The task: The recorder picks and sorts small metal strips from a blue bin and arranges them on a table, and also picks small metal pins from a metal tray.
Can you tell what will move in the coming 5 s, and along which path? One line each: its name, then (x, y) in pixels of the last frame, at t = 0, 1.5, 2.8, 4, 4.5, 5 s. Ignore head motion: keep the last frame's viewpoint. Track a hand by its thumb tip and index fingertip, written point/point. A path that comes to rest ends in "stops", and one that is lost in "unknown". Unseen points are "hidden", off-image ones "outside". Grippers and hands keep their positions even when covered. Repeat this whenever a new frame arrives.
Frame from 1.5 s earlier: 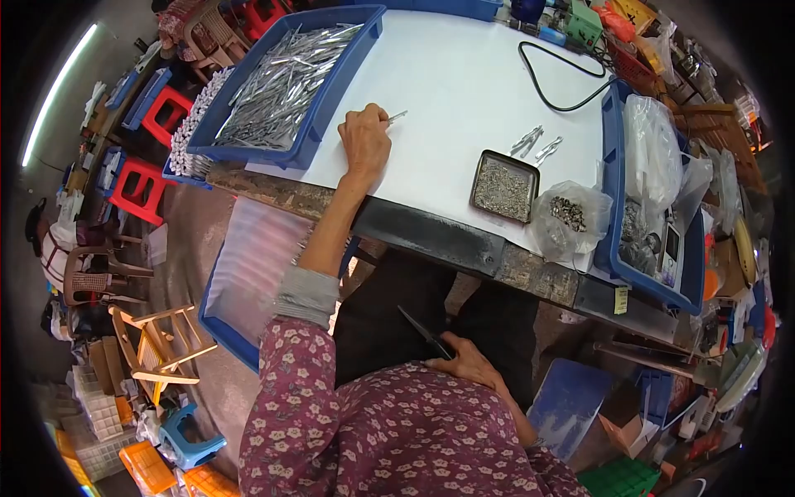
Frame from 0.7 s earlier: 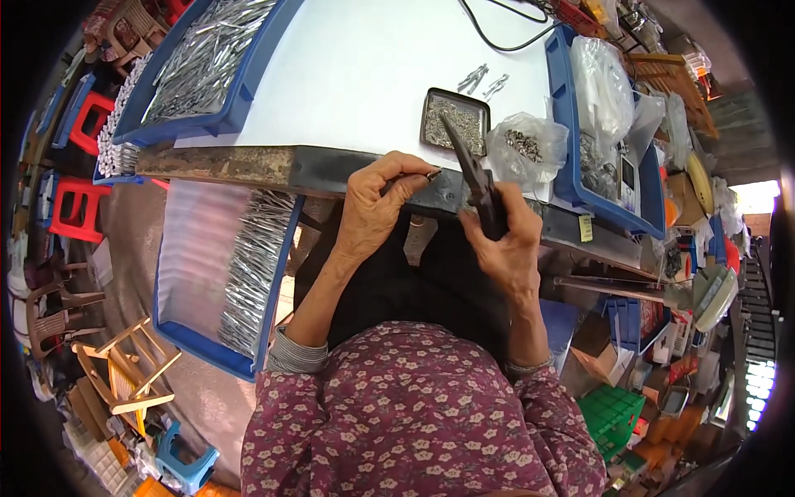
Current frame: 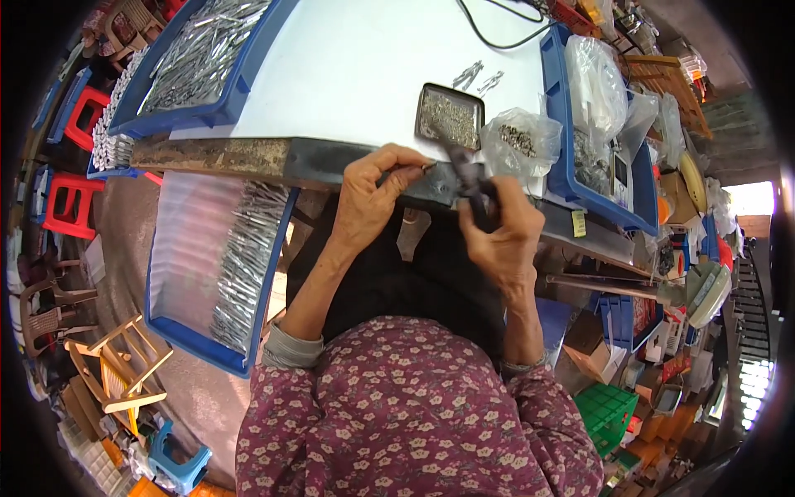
black pliers: (471, 181) (462, 265) (412, 279) (580, 176) (556, 71) (533, 70)
left hand: (420, 168)/(427, 162) (428, 223)/(430, 212) (227, 218)/(221, 207) (343, 144)/(341, 145) (341, 122)/(341, 115) (342, 125)/(343, 118)
right hand: (468, 201)/(488, 187) (454, 303)/(452, 294) (418, 309)/(424, 300) (570, 197)/(547, 192) (536, 69)/(540, 87) (524, 74)/(527, 93)

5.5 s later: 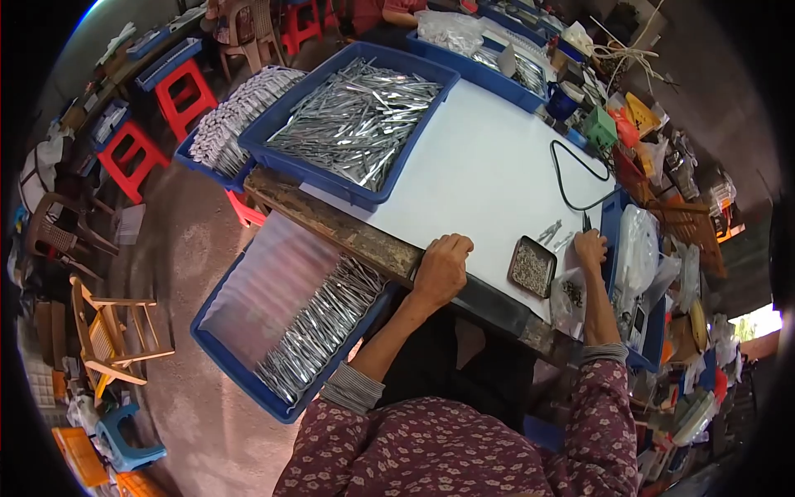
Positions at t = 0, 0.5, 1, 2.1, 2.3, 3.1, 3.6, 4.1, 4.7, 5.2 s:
left hand: (465, 252)/(468, 251) (429, 200)/(439, 194) (336, 114)/(340, 106) (361, 111)/(358, 103) (361, 113)/(357, 102) (365, 118)/(357, 105) (367, 117)/(356, 105) (366, 121)/(353, 112) (350, 123)/(349, 118) (348, 121)/(346, 111)
right hand: (580, 235)/(594, 235) (580, 235)/(588, 235) (453, 127)/(457, 109) (420, 123)/(397, 83) (418, 122)/(398, 84) (420, 119)/(397, 89) (417, 118)/(398, 97) (413, 110)/(401, 98) stops

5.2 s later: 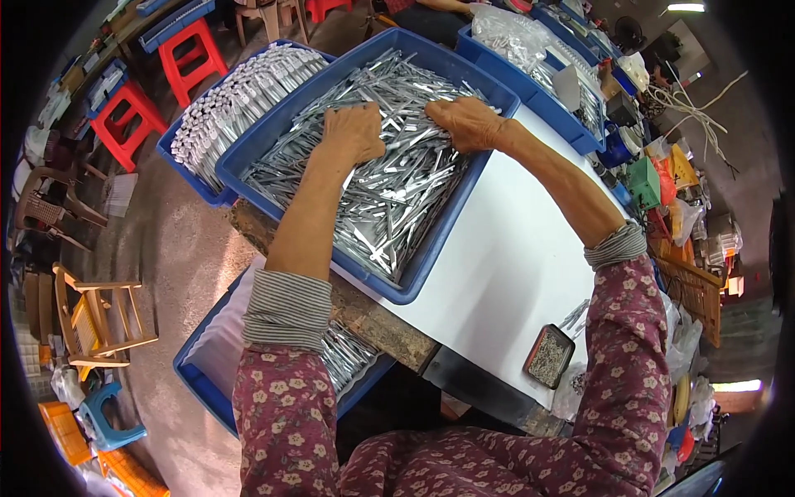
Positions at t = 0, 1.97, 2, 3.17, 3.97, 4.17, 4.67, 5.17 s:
bunch of silver metal strips: (442, 117) (511, 139) (520, 147) (538, 298) (543, 307) (508, 317) stops
left hand: (370, 139)/(369, 122) (364, 140)/(362, 128) (363, 141)/(361, 128) (353, 126)/(355, 113) (357, 131)/(359, 116) (362, 137)/(364, 123) (361, 144)/(366, 132) (338, 96)/(326, 83)
right hand: (453, 133)/(438, 116) (520, 130)/(518, 123) (526, 138)/(523, 131) (541, 294)/(528, 276) (530, 295)/(511, 258) (489, 292)/(489, 266) (483, 233)/(482, 215) (386, 143)/(368, 104)

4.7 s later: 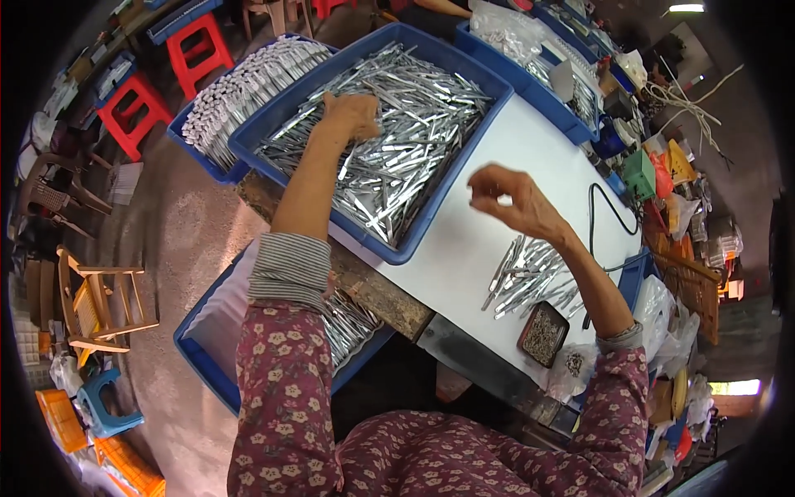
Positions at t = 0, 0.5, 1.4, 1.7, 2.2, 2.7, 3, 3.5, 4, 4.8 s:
bunch of silver metal strips: hidden hidden hidden hidden hidden (360, 100) (364, 102) (371, 104) (384, 89) (394, 61)
left hand: (364, 127)/(368, 117) (343, 82)/(332, 70) (327, 80)/(327, 78) (332, 85)/(324, 82) (342, 79)/(331, 86) (341, 85)/(334, 88) (343, 84)/(335, 84) (345, 86)/(333, 81) (323, 79)/(316, 66) (305, 66)/(306, 63)
right hand: (476, 205)/(475, 189) (387, 126)/(371, 90) (369, 109)/(343, 76) (369, 109)/(348, 81) (362, 107)/(351, 84) (361, 109)/(351, 93) (359, 104)/(358, 94) (363, 105)/(370, 98) (402, 89)/(403, 82) (410, 62)/(413, 58)

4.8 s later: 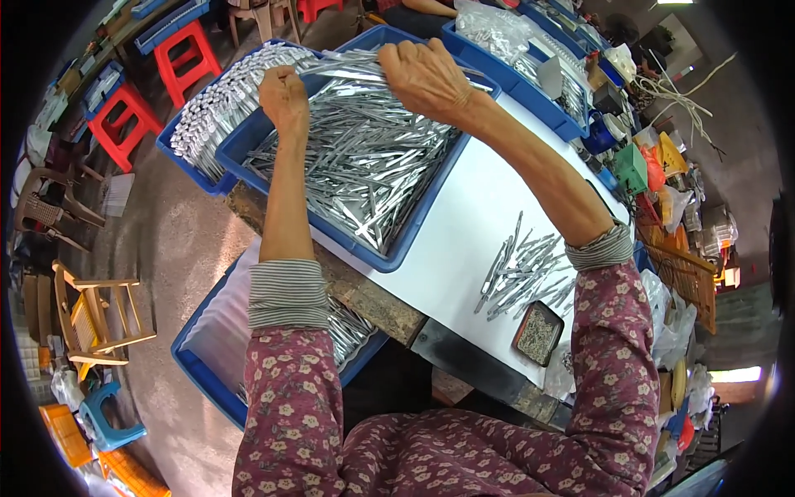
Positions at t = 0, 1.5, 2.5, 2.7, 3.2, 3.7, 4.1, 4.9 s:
bunch of silver metal strips: (375, 71) (507, 275) (523, 253) (517, 252) (492, 253) stops
left hand: (290, 75)/(291, 72) (327, 113)/(330, 109) (331, 118)/(335, 112) (331, 119)/(334, 115) (339, 119)/(341, 111) (342, 126)/(343, 120) (347, 121)/(349, 116) (346, 122)/(350, 117)
right hand: (395, 68)/(397, 64) (499, 262)/(502, 254) (514, 233)/(504, 228) (516, 237)/(503, 224) (524, 179)/(501, 156) (402, 124)/(392, 81) (405, 117)/(385, 71) (409, 93)/(384, 68)

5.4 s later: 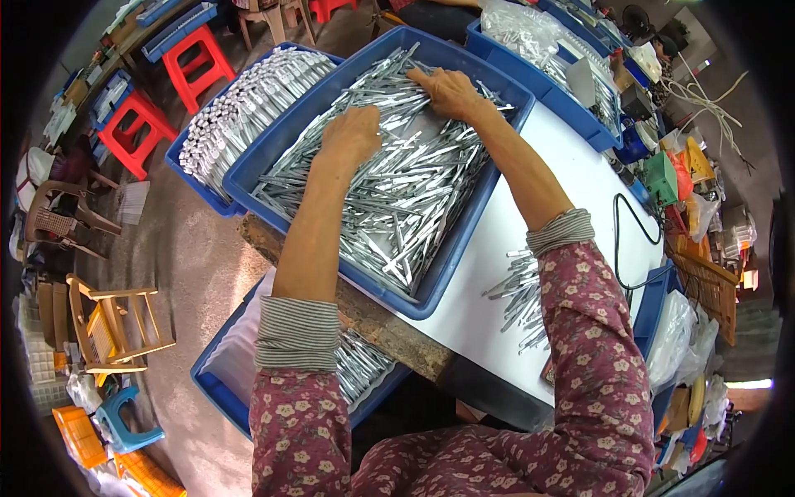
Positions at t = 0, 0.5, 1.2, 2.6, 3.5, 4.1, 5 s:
bunch of silver metal strips: (426, 87) (429, 89) (423, 92) (546, 204) (547, 271) (554, 275) (556, 283)
left hand: (369, 132)/(370, 125) (357, 114)/(354, 101) (344, 101)/(333, 89) (338, 96)/(339, 81) (516, 265)/(506, 237) (539, 299)/(525, 256) (536, 323)/(542, 268)
right hand: (433, 94)/(410, 73) (431, 90)/(415, 73) (434, 85)/(422, 66) (554, 193)/(547, 173) (551, 277)/(537, 270) (571, 275)/(552, 251) (545, 222)/(542, 202)

